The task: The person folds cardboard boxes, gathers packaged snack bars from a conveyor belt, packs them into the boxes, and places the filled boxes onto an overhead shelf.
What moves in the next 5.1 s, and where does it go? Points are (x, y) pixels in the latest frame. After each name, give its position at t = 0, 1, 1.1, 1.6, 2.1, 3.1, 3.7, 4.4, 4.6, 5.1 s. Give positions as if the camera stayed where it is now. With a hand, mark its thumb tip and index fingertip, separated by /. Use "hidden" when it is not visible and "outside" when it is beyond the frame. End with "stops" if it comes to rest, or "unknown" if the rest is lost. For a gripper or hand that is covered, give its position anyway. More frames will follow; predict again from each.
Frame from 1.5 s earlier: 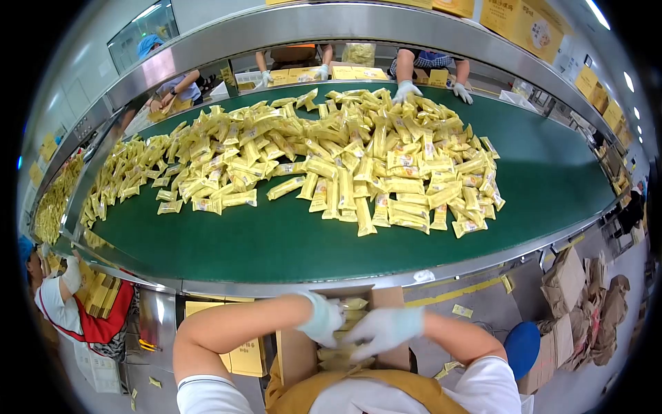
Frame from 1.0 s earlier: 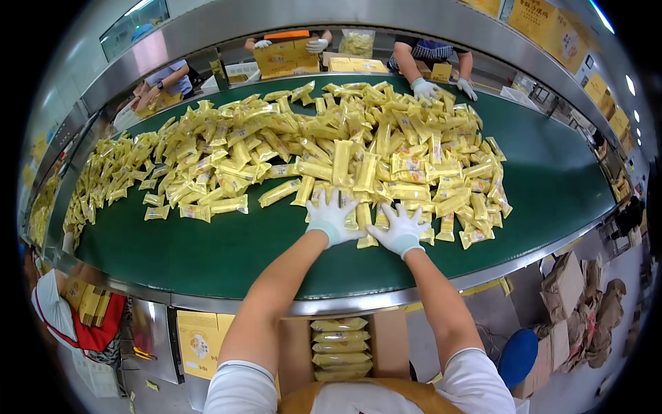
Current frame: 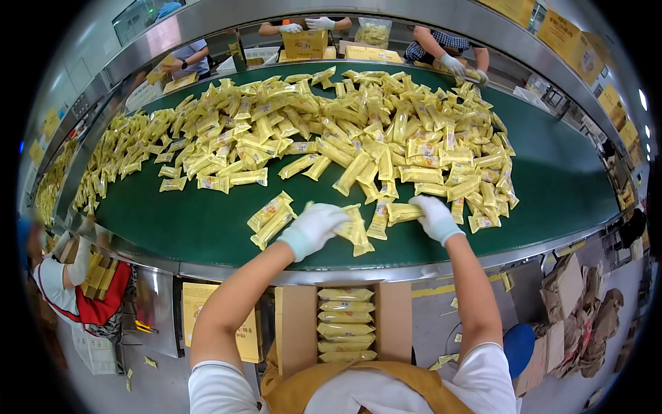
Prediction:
yellow cardboard box: (344, 326) (344, 326) (344, 326) (344, 326) (344, 326) (336, 328) (345, 236) hidden hidden hidden
bunch of yellow snack bars: (346, 226) (298, 236) (299, 238) (294, 235) (339, 303) (324, 334) (349, 241) hidden hidden hidden
bunch of yellow snack bars: (405, 213) (370, 235) (369, 236) (376, 231) (315, 362) (318, 383) (285, 261) hidden hidden hidden
heap of yellow snack bars: hidden hidden hidden hidden hidden hidden hidden (323, 151) (323, 151) (346, 168)
left hand: (333, 233)/(349, 219) (312, 252)/(300, 226) (309, 255)/(302, 223) (294, 254)/(289, 221) (324, 330)/(324, 277) (307, 353)/(306, 326) (306, 302)/(272, 256) outside (230, 131)/(230, 127) (261, 168)/(258, 153)
right hand: (419, 218)/(412, 203) (371, 261)/(378, 220) (374, 258)/(383, 217) (380, 252)/(393, 211) (332, 365)/(316, 344) (352, 308)/(353, 299) (395, 258)/(396, 261) outside (424, 102)/(422, 92) (437, 158)/(441, 149)

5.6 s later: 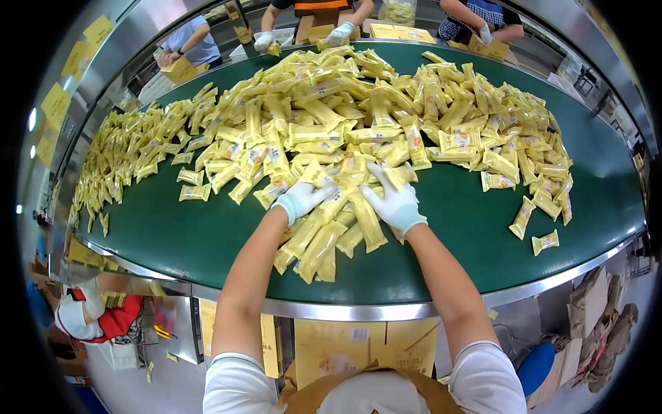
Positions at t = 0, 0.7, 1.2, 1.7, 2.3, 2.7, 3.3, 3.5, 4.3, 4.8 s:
yellow cardboard box: (362, 350) (362, 350) (362, 350) (362, 350) (354, 354) (351, 363) (346, 372) (345, 364) outside outside
heap of yellow snack bars: (341, 212) (329, 230) stops
single yellow snack bar: hidden hidden (170, 327) (256, 301) hidden hidden hidden hidden hidden hidden
left hand: (338, 191)/(325, 189) (235, 321)/(225, 312) (183, 324)/(160, 319) (271, 310)/(231, 289) (306, 339)/(283, 327) (358, 371)/(331, 345) (355, 372)/(352, 351) (296, 345)/(273, 329) outside outside
right hand: (360, 193)/(372, 166) (447, 294)/(438, 294) (451, 338)/(443, 334) (434, 351)/(429, 345) (410, 340)/(430, 323) (374, 374)/(371, 355) (435, 353)/(445, 338) (405, 343)/(422, 329) (479, 374)/(485, 340) (436, 399)/(436, 388)

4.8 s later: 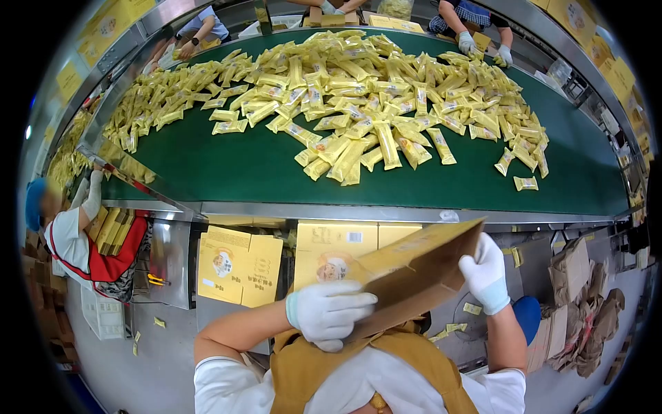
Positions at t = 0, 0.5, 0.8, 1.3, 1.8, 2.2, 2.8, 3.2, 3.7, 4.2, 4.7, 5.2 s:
yellow cardboard box: (403, 282) (372, 273) (371, 269) (392, 242) (351, 271) (349, 260) (331, 253) stops
bunch of yellow snack bars: hidden hidden hidden hidden hidden hidden (335, 156) (308, 166) (308, 165) (312, 152) (307, 186) (292, 171)
bunch of yellow snack bars: hidden hidden hidden hidden hidden hidden (395, 152) (394, 179) (392, 185) (411, 152) (386, 184) (381, 173)
left hand: (346, 334)/(349, 320) (372, 260)/(386, 226) (382, 300)/(387, 251) (333, 237)/(348, 206) (323, 256)/(316, 259) (304, 261)/(301, 249) (354, 163)/(348, 135) (316, 185)/(320, 158) (327, 180)/(310, 170) (323, 155)/(315, 141) (308, 187)/(318, 179) (305, 195)/(302, 155)
right hand: (465, 255)/(463, 243) (417, 318)/(404, 257) (393, 274)/(437, 217) (449, 242)/(440, 228) (375, 280)/(393, 234) (403, 267)/(421, 236) (373, 147)/(388, 127) (388, 178)/(402, 159) (393, 187)/(393, 164) (406, 166)/(421, 158) (396, 177)/(391, 167) (378, 186)/(384, 155)

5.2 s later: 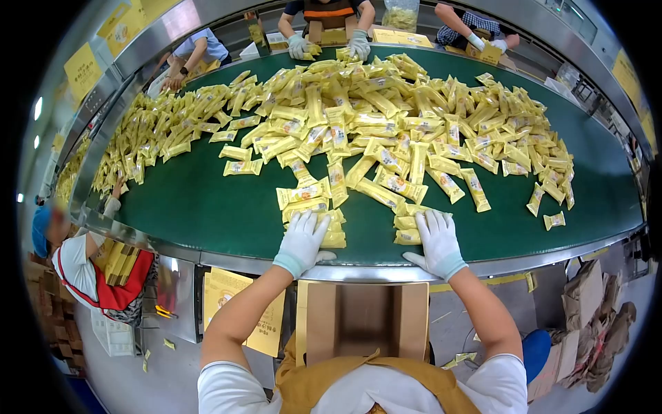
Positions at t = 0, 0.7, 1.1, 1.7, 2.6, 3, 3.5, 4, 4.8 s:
bunch of yellow snack bars: (316, 225) (312, 207) (319, 224) (270, 234) (351, 300) (345, 303) stops
bunch of yellow snack bars: (414, 225) (380, 199) (387, 228) (379, 284) (351, 326) (341, 340) (342, 335) stops
bunch of yellow snack bars: hidden hidden hidden hidden hidden (318, 195) (333, 176) (318, 203) (310, 209)
bunch of yellow snack bars: hidden hidden hidden hidden hidden (431, 186) (439, 174) (382, 205) (363, 222)
left hand: (333, 254)/(328, 213) (316, 236)/(308, 196) (321, 252)/(309, 203) (231, 234)/(271, 210) (357, 311)/(369, 285) (340, 334)/(363, 304) (370, 188)/(354, 157) (325, 236)/(331, 217) (311, 223)/(302, 203)
right hand: (413, 246)/(421, 213) (355, 213)/(381, 192) (385, 257)/(387, 213) (378, 337)/(365, 269) (343, 345)/(340, 333) (352, 358)/(339, 345) (438, 153)/(449, 143) (366, 199)/(378, 186) (373, 227)/(372, 208)

